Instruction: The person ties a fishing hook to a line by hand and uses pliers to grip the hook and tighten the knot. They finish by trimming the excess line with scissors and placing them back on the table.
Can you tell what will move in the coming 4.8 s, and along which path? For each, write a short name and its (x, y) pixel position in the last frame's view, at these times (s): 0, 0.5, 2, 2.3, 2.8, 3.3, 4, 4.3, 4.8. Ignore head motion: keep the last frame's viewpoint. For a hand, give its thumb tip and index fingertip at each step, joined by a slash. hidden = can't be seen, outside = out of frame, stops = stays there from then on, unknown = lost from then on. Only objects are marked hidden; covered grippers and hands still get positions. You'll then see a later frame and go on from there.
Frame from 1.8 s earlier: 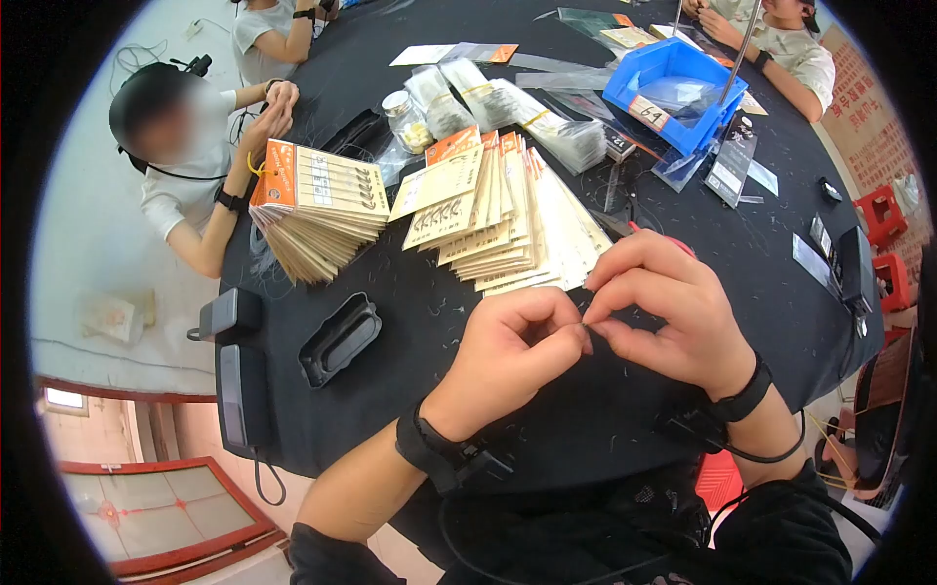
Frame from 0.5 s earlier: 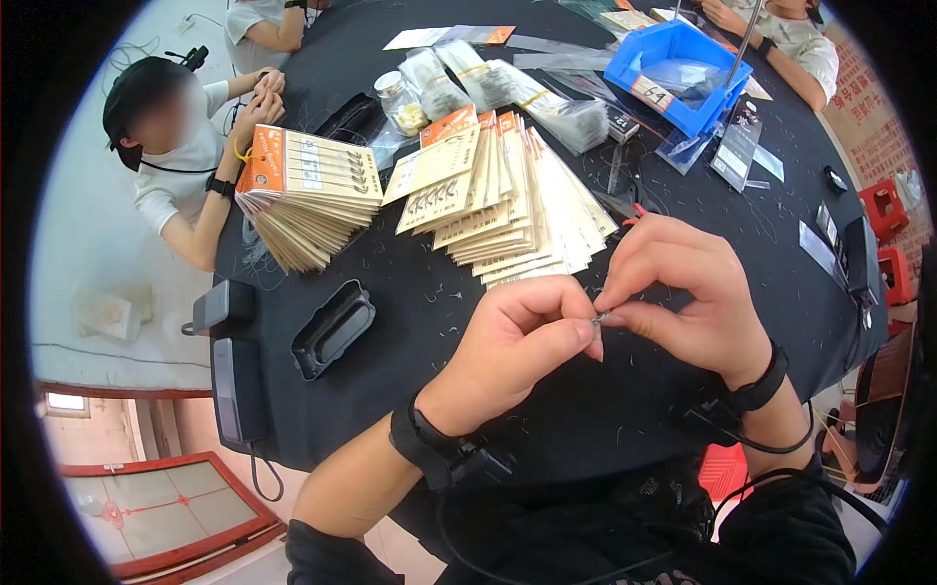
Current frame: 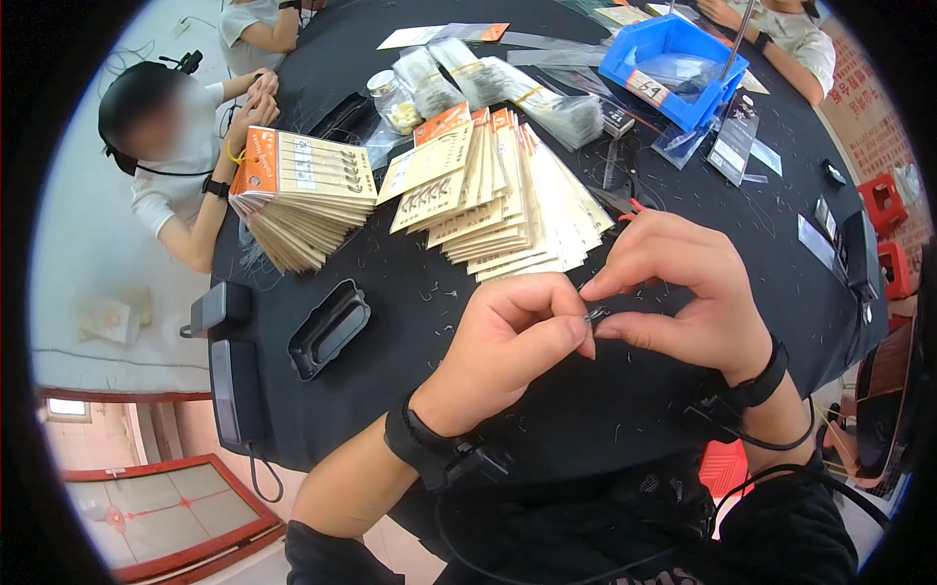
left hand: (577, 325)/(577, 340) (589, 325)/(578, 343) (587, 334)/(590, 346) (585, 340)/(584, 350) (580, 308)/(577, 324) (584, 312)/(580, 328) (587, 324)/(578, 344) (587, 326)/(581, 341) (580, 306)/(577, 326)
right hand: (608, 323)/(607, 291) (615, 321)/(615, 301) (621, 317)/(616, 304) (615, 318)/(617, 313) (602, 311)/(604, 282) (602, 317)/(613, 293) (608, 325)/(616, 303) (600, 332)/(617, 314) (609, 312)/(617, 284)

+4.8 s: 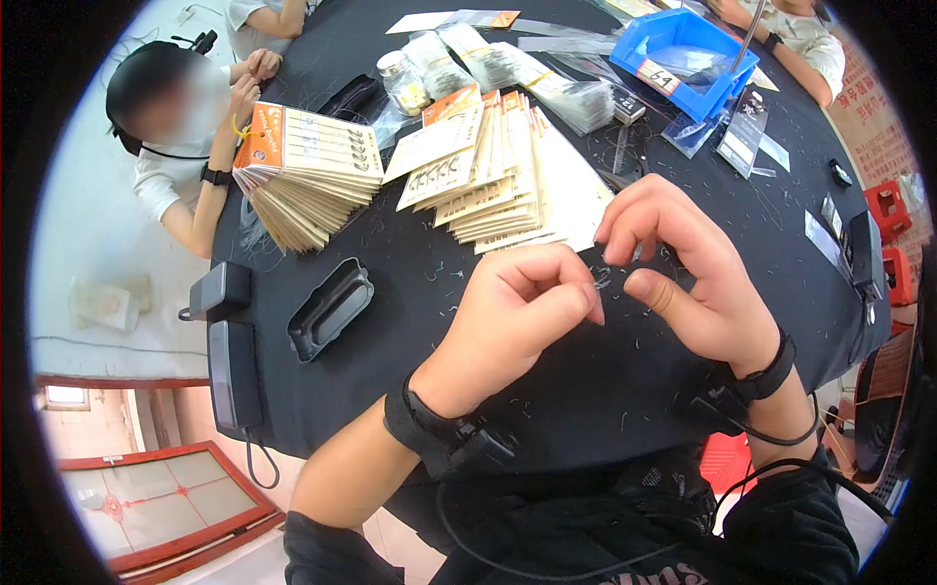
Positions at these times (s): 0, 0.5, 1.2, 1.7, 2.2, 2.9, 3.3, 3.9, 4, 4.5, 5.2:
small fishing hook with line: (600, 284) (603, 287) (609, 292) (604, 292) (611, 304) (605, 289) (609, 293) (612, 311) (611, 312) (607, 305) (606, 300)
left hand: (593, 285)/(588, 306) (598, 286)/(592, 305) (594, 302)/(595, 321) (601, 299)/(593, 317) (601, 315)/(594, 330) (597, 296)/(586, 321) (602, 302)/(591, 319) (601, 323)/(591, 338) (599, 324)/(591, 342) (593, 316)/(590, 332) (599, 311)/(587, 326)
right hand: (623, 290)/(630, 263) (613, 289)/(629, 272) (612, 303)/(626, 269) (616, 302)/(626, 278) (619, 301)/(628, 285) (622, 294)/(618, 259) (618, 291)/(630, 278) (615, 313)/(632, 295) (616, 316)/(628, 292) (617, 314)/(621, 283) (619, 309)/(637, 290)

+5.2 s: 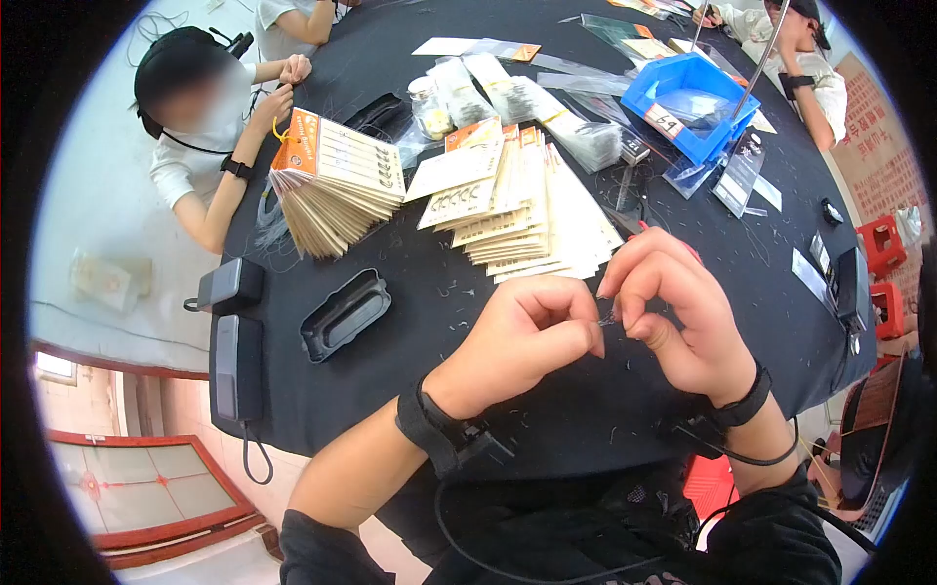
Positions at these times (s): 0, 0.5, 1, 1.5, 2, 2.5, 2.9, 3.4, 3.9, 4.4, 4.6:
red-handled pliers: (641, 227) (641, 227) (641, 227) (641, 227) (641, 227) (641, 227) (641, 227) (651, 236) (680, 217) (619, 269) (612, 273)
small fishing hook with line: (605, 322) (602, 317) (603, 314) (600, 331) (598, 327) (599, 324) (604, 318) (567, 270) (552, 252) stops
left hand: (598, 331)/(587, 344) (592, 325)/(591, 339) (595, 320)/(581, 335) (590, 335)/(585, 347) (586, 331)/(586, 344) (591, 332)/(585, 346) (590, 326)/(588, 341) (561, 279)/(564, 298) (544, 265)/(550, 282) (538, 266)/(543, 277) (538, 268)/(543, 279)
right hand: (616, 329)/(633, 313) (613, 321)/(623, 303) (613, 323)/(631, 306) (609, 342)/(624, 320) (611, 336)/(616, 309) (613, 333)/(619, 314) (641, 281)/(649, 271) (663, 266)/(678, 250) (694, 221)/(674, 232) (635, 309)/(649, 297) (631, 314)/(648, 300)

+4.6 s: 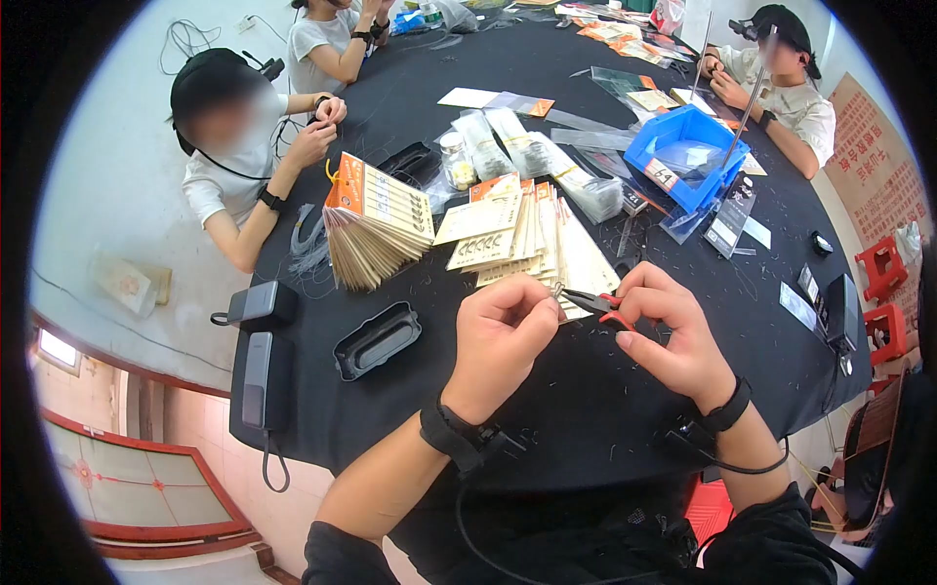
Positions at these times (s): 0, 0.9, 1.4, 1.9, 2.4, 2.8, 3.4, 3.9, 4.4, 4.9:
red-handled pliers: (608, 307) (603, 310) (603, 312) (610, 321) (610, 324) (615, 328) (618, 330) (618, 333) (629, 313) (622, 313)
small fishing hook with line: (558, 290) (557, 293) (556, 292) (561, 296) (561, 298) (565, 302) (568, 303) (566, 308) (577, 285) (569, 284)
left hand: (550, 305)/(554, 314) (548, 308)/(552, 316) (548, 306)/(552, 315) (556, 308)/(559, 315) (553, 309)/(559, 318) (557, 311)/(562, 323) (562, 313)/(563, 320) (562, 311)/(561, 322) (549, 288)/(556, 299) (562, 298)/(572, 305)
right hand: (624, 342)/(639, 330) (622, 340)/(636, 332) (621, 331)/(627, 332) (633, 316)/(626, 350) (636, 312)/(634, 354) (640, 310)/(647, 354) (640, 311)/(652, 352) (631, 322)/(647, 361) (654, 297)/(661, 343) (651, 294)/(656, 341)

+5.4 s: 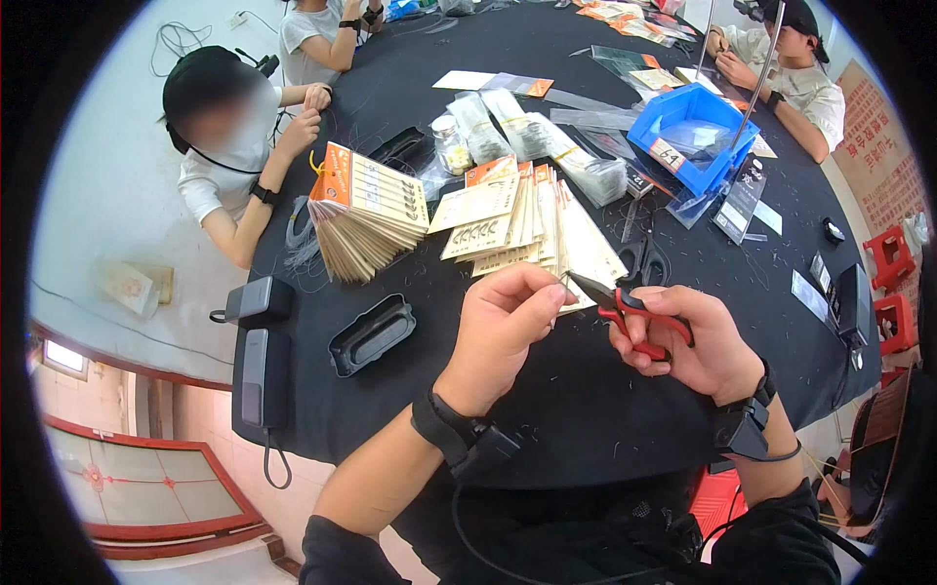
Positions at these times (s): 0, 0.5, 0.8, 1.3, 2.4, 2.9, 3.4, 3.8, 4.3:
red-handled pliers: (624, 307) (627, 275) (604, 300) stops
small fishing hook with line: (565, 278) (562, 272) (563, 272) (596, 305) (610, 332) (608, 326) (608, 323) (612, 323) (606, 319)
left hand: (557, 289)/(563, 297) (553, 286)/(559, 301) (553, 286)/(556, 301) (583, 315)/(582, 329) (599, 331)/(595, 345) (574, 296)/(589, 301) (549, 274)/(570, 273) (604, 324)/(604, 327) (596, 327)/(597, 329)
right hand: (654, 290)/(645, 335) (640, 300)/(647, 296) (619, 330)/(630, 320) (623, 316)/(619, 312) (619, 331)/(620, 320) stops

